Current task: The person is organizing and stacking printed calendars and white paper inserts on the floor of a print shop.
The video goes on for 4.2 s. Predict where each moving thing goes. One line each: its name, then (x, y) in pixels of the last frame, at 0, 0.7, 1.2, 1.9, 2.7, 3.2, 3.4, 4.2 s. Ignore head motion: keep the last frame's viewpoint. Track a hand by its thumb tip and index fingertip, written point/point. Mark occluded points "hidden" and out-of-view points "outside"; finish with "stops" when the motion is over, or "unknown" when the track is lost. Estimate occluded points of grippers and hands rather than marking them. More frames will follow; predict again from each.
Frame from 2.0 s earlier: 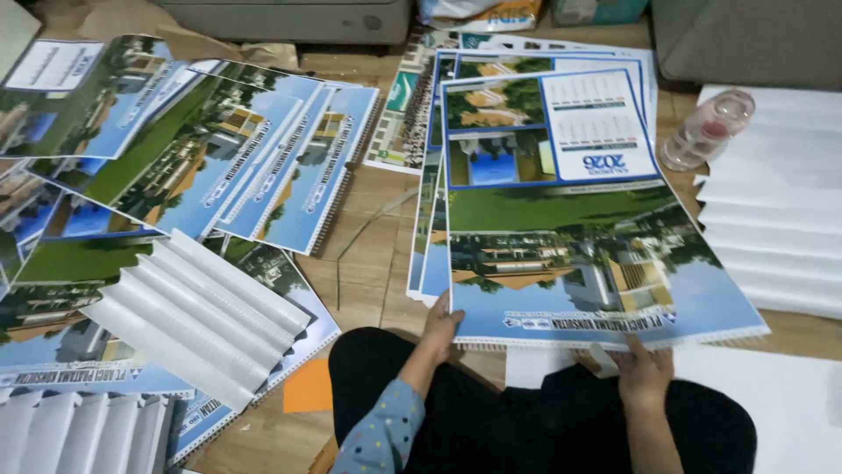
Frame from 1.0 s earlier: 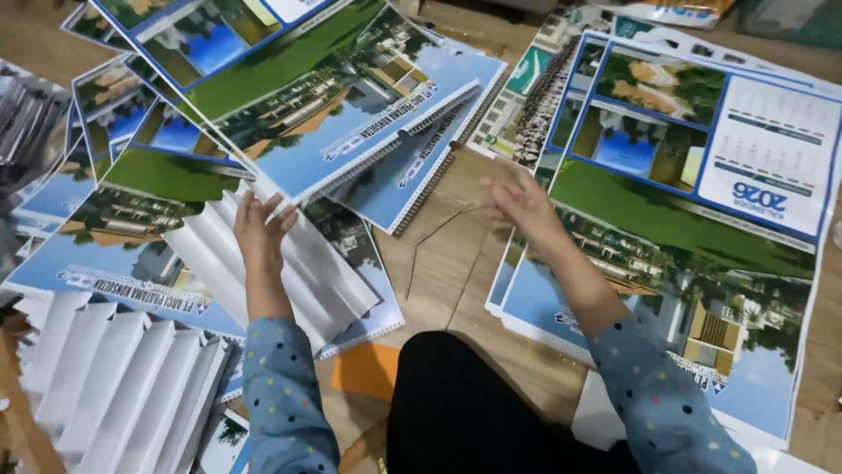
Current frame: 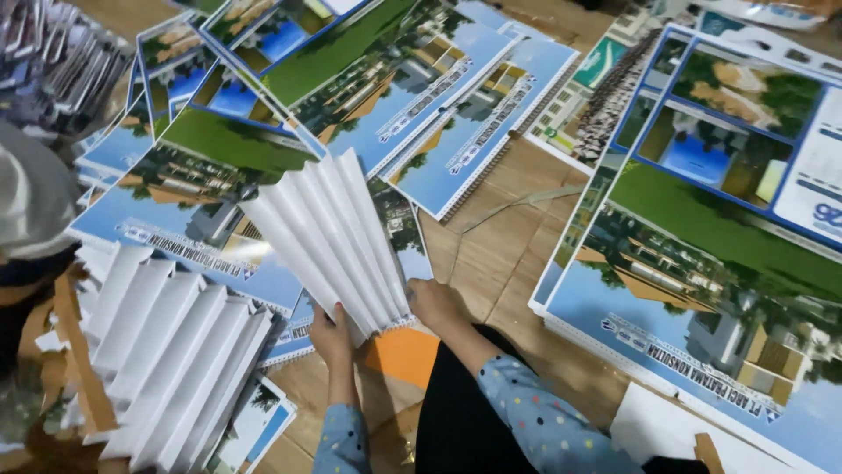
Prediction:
pleated white paper sheet: (335, 244) (346, 264) (562, 220) outside outside outside stops
left hand: (338, 305)/(324, 302) (349, 345)/(333, 342) (518, 284)/(498, 249) outside (666, 379)/(662, 372) (659, 368)/(665, 372) (671, 374)/(672, 360) (718, 391)/(742, 369)
right hand: (415, 302)/(409, 295) (452, 293)/(443, 278) (620, 301)/(609, 286) outside outside outside outside outside

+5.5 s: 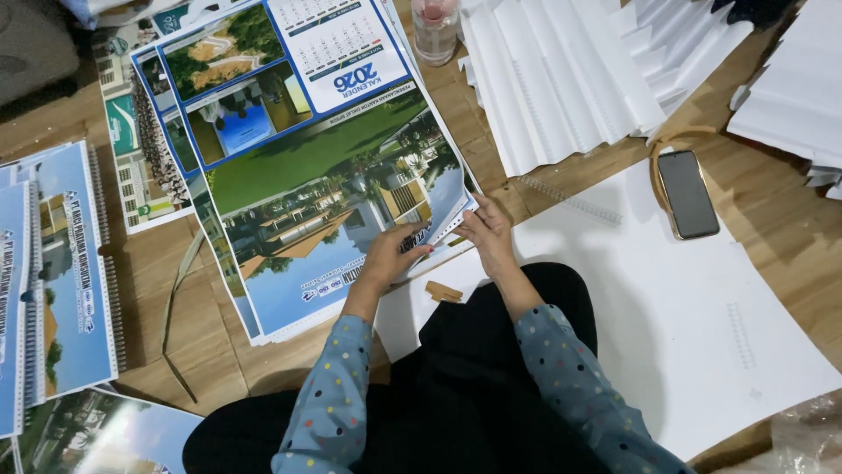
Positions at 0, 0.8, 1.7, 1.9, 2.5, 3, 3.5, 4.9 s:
hole-punched 2026 calendar sheets: (316, 158) (320, 151) (321, 153) (322, 148) (322, 153) (324, 146) (323, 167) (313, 179)
left hand: (432, 249)/(429, 225) (396, 199)/(405, 193) (392, 200)/(393, 192) (387, 196)/(390, 189) (426, 227)/(422, 208) (407, 209)/(407, 197) (425, 246)/(433, 235) (262, 314)/(259, 298)
right hand: (467, 212)/(470, 198) (475, 220)/(496, 196) (461, 226)/(458, 218) (469, 237)/(495, 223) (425, 219)/(432, 202) (438, 214)/(440, 198) (503, 201)/(461, 208) (444, 208)/(456, 209)

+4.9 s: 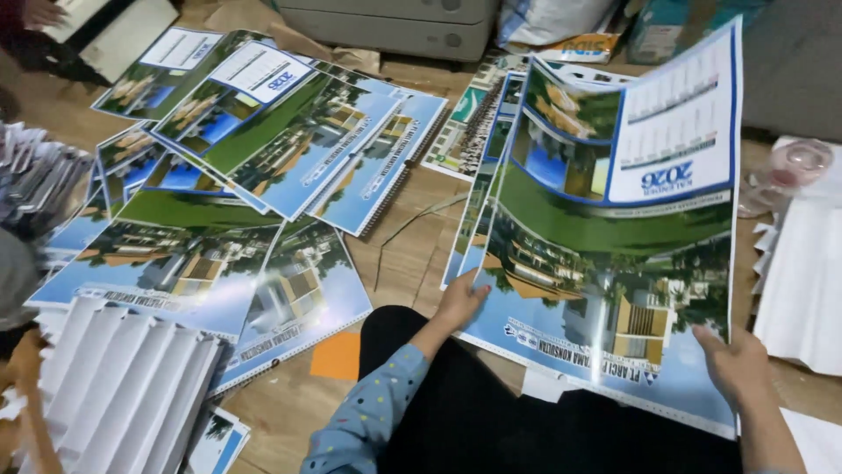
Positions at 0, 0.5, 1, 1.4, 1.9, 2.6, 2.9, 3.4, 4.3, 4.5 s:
hole-punched 2026 calendar sheets: (612, 230) (620, 162) (581, 196) (566, 227) (552, 234) (558, 221) (552, 225) stops
pleated white paper sheet: (805, 276) (805, 276) (805, 276) (805, 276) outside outside outside outside stops
pleated white paper sheet: hidden hidden hidden hidden outside outside outside outside (583, 261) (510, 254)
left hand: (483, 291)/(488, 278) (496, 273)/(475, 248) (473, 261)/(454, 243) (460, 277)/(452, 266) (492, 272)/(478, 249) (655, 361)/(666, 333) (682, 369)/(702, 343) (679, 377)/(695, 356) (566, 283)/(560, 277) (519, 279)/(515, 273)
right hand: (702, 334)/(709, 345) (686, 332)/(691, 333) (733, 324)/(756, 309) (681, 341)/(704, 334) outside outside outside outside (839, 314)/outside outside

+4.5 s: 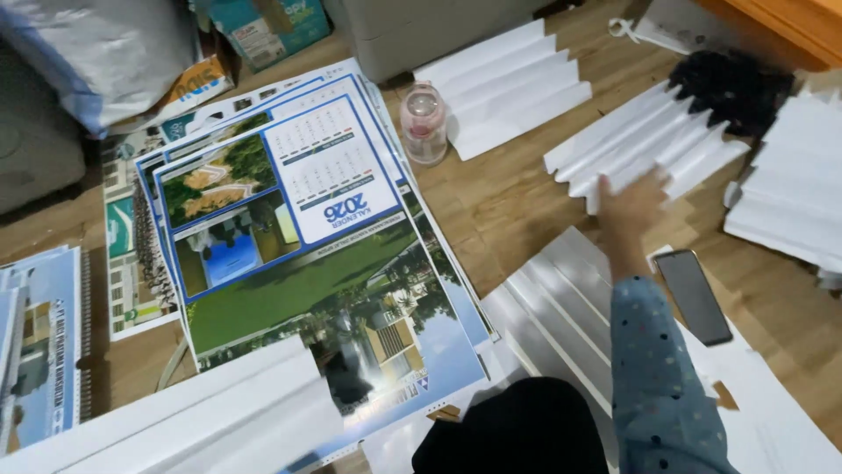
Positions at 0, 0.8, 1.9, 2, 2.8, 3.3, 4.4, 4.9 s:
hole-punched 2026 calendar sheets: (309, 270) (309, 270) (321, 257) (320, 249) (308, 260) (302, 271) (292, 295) (292, 295)
pleated white paper sheet: (197, 421) outside outside outside stops
narrow pleated white paper sheet: (645, 147) (324, 216) hidden hidden hidden hidden hidden hidden
left hand: (248, 413)/(251, 398) outside outside outside (346, 405)/(355, 375) (344, 422)/(342, 409) (362, 417)/(369, 412) (398, 442)/(394, 418)
right hand: (598, 182)/(653, 173) (368, 376)/(354, 353) (336, 449)/(327, 421) (396, 406)/(390, 383) (474, 315)/(480, 311) (465, 350)/(469, 334) (593, 353)/(595, 346) (453, 390)/(446, 381)

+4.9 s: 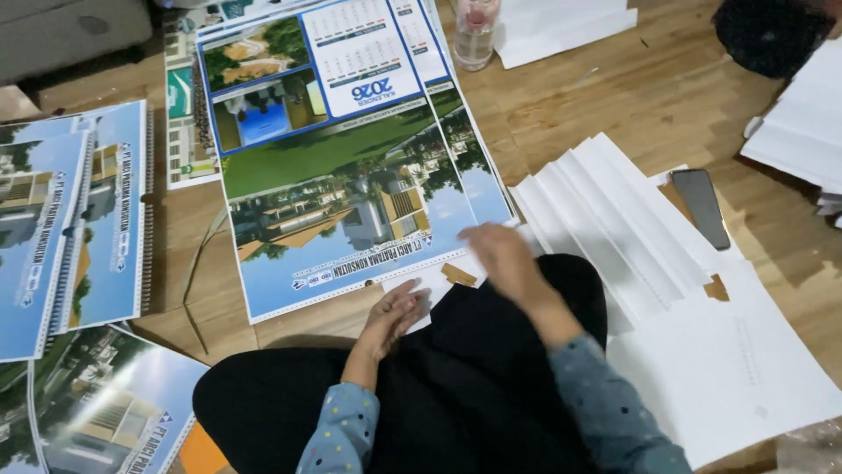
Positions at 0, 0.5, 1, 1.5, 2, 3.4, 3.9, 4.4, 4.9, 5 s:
white wire binding coil: (467, 250) (395, 280) (379, 282) (444, 304) (437, 289) (430, 268) (433, 265) (440, 262) stops
left hand: (412, 300)/(410, 284) (401, 279)/(398, 272) (393, 284)/(384, 277) (429, 305)/(429, 317) (417, 292)/(420, 293) (400, 274)/(400, 285) (394, 274)/(394, 284) (394, 273)/(380, 282) stops
right hand: (474, 249)/(468, 241) (446, 260)/(449, 268) (430, 306)/(453, 282) (459, 254)/(460, 261) (465, 257)/(450, 274) (455, 252)/(457, 263) (459, 250)/(468, 261) (476, 251)/(485, 252) (479, 245)/(489, 246) (481, 246)/(490, 246)

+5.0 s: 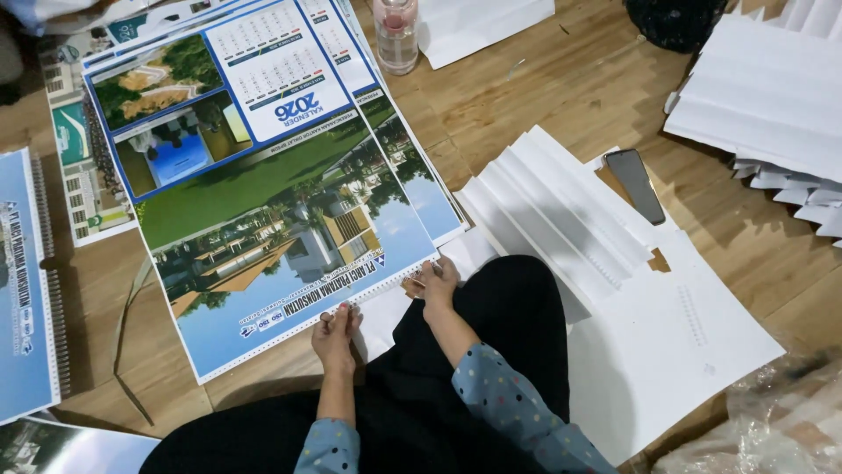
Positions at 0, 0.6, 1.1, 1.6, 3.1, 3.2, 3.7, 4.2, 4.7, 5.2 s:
hole-punched 2026 calendar sheets: (259, 178) (267, 178) (270, 183) (269, 194) (278, 172) stops
white wire binding coil: (392, 282) (392, 284) (390, 288) (394, 271) (417, 252) stops
white wire binding coil: (588, 266) (588, 266) (588, 266) (588, 266) (469, 277) (478, 229) (340, 341) (331, 345) (339, 333) (344, 345)
left hand: (342, 304)/(331, 316) (349, 302)/(338, 316) (339, 308)/(340, 319) (339, 308)/(346, 315) (392, 357)/(407, 351) (411, 362)/(421, 349) (340, 342)/(339, 330) (328, 350)/(325, 342) (333, 349)/(305, 346) (318, 347)/(324, 350)
right hand: (428, 262)/(438, 259) (423, 266)/(436, 264) (441, 259)/(447, 262) (440, 230)/(458, 227) (467, 206)/(476, 208) (471, 199)/(463, 203) (383, 278)/(369, 278) (365, 295)/(362, 295) (339, 339)/(334, 329) (356, 316)/(351, 321)

